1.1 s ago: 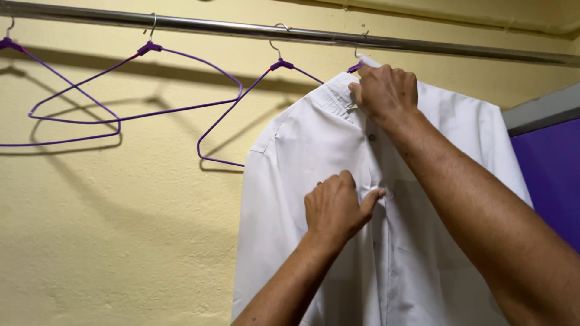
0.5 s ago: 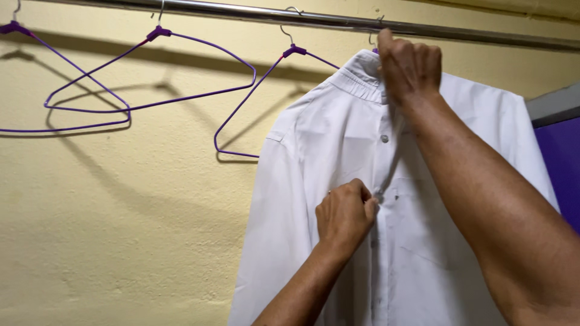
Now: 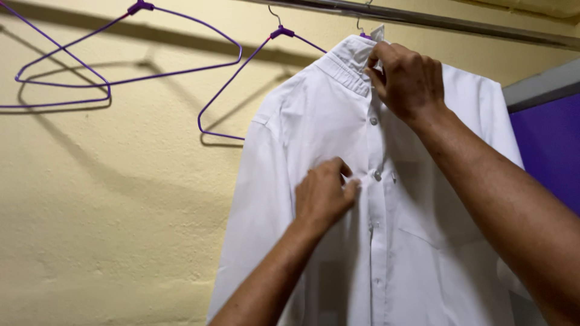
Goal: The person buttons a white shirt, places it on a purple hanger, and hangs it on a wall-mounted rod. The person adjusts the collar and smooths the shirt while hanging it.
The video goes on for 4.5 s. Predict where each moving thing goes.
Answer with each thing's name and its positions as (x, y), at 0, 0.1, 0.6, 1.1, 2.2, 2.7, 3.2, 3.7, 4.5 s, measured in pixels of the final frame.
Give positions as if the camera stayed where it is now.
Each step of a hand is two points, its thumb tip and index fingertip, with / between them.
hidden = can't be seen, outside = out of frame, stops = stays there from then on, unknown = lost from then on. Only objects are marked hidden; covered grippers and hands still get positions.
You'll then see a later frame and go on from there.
white button-up shirt: (376, 217) (377, 215) (383, 211) (395, 223) (412, 233) (411, 239) (423, 244) (422, 240) (426, 245)
left hand: (354, 182)/(345, 177) (341, 171)/(333, 168) (276, 152)/(239, 127) (353, 189)/(354, 181) (394, 314)/(374, 295) outside outside outside outside
right hand: (368, 71)/(378, 64) (384, 70)/(393, 65) (456, 85)/(471, 56) (431, 134)/(436, 115) (403, 305)/(432, 279) outside/(446, 313) outside outside outside

